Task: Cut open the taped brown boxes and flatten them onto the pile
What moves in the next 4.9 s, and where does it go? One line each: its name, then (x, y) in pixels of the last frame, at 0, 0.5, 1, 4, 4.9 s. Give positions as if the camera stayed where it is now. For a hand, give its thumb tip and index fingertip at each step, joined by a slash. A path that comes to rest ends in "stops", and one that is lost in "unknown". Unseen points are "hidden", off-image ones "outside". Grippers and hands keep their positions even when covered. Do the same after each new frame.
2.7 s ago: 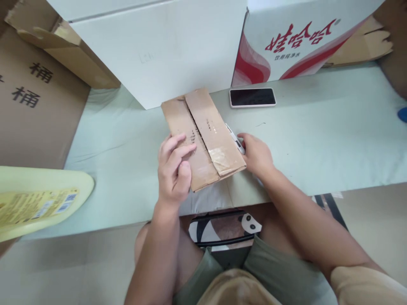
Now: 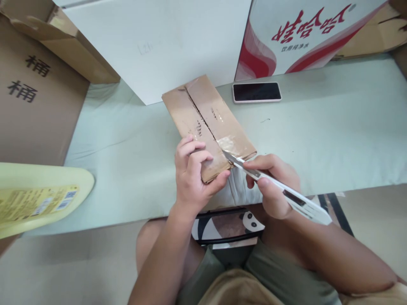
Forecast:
small brown taped cardboard box: (208, 129) (210, 129) (201, 127) (189, 151) (193, 145)
white utility knife: (280, 188) (302, 188) (329, 187) hidden (266, 154)
left hand: (230, 173)/(211, 160) (231, 174)/(206, 156) (191, 167)/(165, 151) (134, 138)/(151, 138) (134, 138)/(147, 134)

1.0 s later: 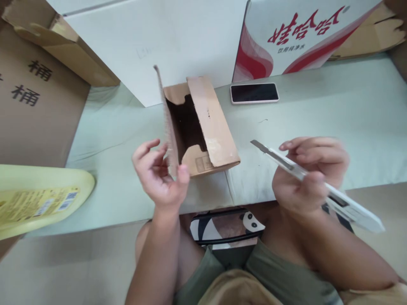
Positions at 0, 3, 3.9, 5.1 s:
small brown taped cardboard box: (197, 129) (186, 156) (190, 148) (206, 135)
white utility knife: (318, 186) hidden (252, 154) (252, 154)
left hand: (188, 168)/(163, 153) (133, 140)/(149, 140) (132, 140)/(146, 136) (138, 150)/(155, 130)
right hand: (310, 177)/(294, 171) (242, 153)/(238, 134) (258, 136)/(262, 125) (213, 181)/(216, 180)

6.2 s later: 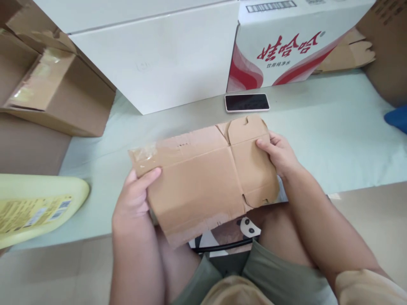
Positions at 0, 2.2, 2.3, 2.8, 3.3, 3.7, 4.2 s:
small brown taped cardboard box: (207, 176) (346, 51) (343, 54) stops
brown cardboard box with shiny tape and torn label marks: (56, 86) (56, 86) (56, 86) (56, 86) (55, 91) (124, 141) (169, 167)
left hand: (167, 166)/(161, 157) (164, 146)/(164, 150) (163, 146)/(162, 149) (98, 162)/(109, 164) (55, 172)/(69, 176) (17, 199)/outside (60, 163)/(88, 140)
right hand: (253, 141)/(250, 139) (315, 89)/(320, 83) (313, 92)/(321, 78) (200, 136)/(192, 128) (19, 128)/(35, 126) (150, 143)/(149, 144) (227, 170)/(206, 160)

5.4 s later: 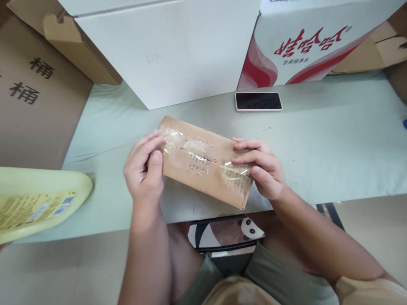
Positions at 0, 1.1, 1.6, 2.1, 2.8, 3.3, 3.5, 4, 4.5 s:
brown cardboard box with shiny tape and torn label marks: (205, 163) (207, 132) (206, 145) (190, 156) (192, 164) (223, 179) stops
white utility knife: (252, 159) (252, 159) (252, 159) (252, 159) (247, 151) (358, 101) (358, 154) (258, 180) (253, 182)
right hand: (250, 169)/(232, 165) (251, 170)/(231, 133) (239, 178)/(225, 148) (220, 188)/(211, 170) (243, 154)/(244, 148) (335, 102)/(326, 101) (325, 144)/(331, 154) (238, 178)/(237, 176) (240, 178)/(238, 183)

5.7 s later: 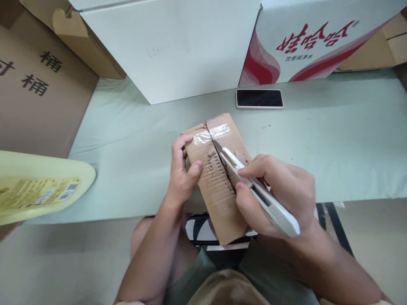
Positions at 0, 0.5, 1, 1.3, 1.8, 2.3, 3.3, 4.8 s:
brown cardboard box with shiny tape and torn label marks: (220, 178) (226, 177) (221, 177) (200, 176) (205, 158) (211, 157) (214, 132) (195, 118)
white utility knife: (257, 188) (259, 135) (243, 135) (242, 125) (242, 125) hidden hidden hidden
left hand: (199, 166)/(189, 138) (194, 166)/(176, 129) (185, 162)/(174, 128) (166, 157)/(159, 129) (174, 149)/(172, 135) unknown
right hand: (241, 182)/(243, 186) (244, 143)/(244, 132) (242, 153)/(235, 134) (230, 155)/(226, 147) (243, 142)/(235, 127) (246, 135)/(252, 128) (274, 123)/(253, 127) (235, 144)/(254, 107)

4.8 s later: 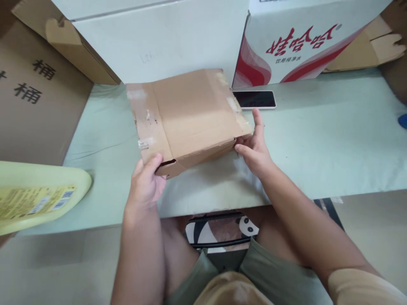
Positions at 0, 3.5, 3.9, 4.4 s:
brown cardboard box with shiny tape and torn label marks: (189, 120) (207, 178) (194, 152) (167, 120)
left hand: (165, 150)/(164, 152) (141, 149)/(173, 158) (164, 154)/(157, 149) (134, 139)/(130, 138)
right hand: (230, 145)/(247, 108) (241, 135)/(243, 138) (263, 118)/(258, 129) (243, 134)/(248, 137)

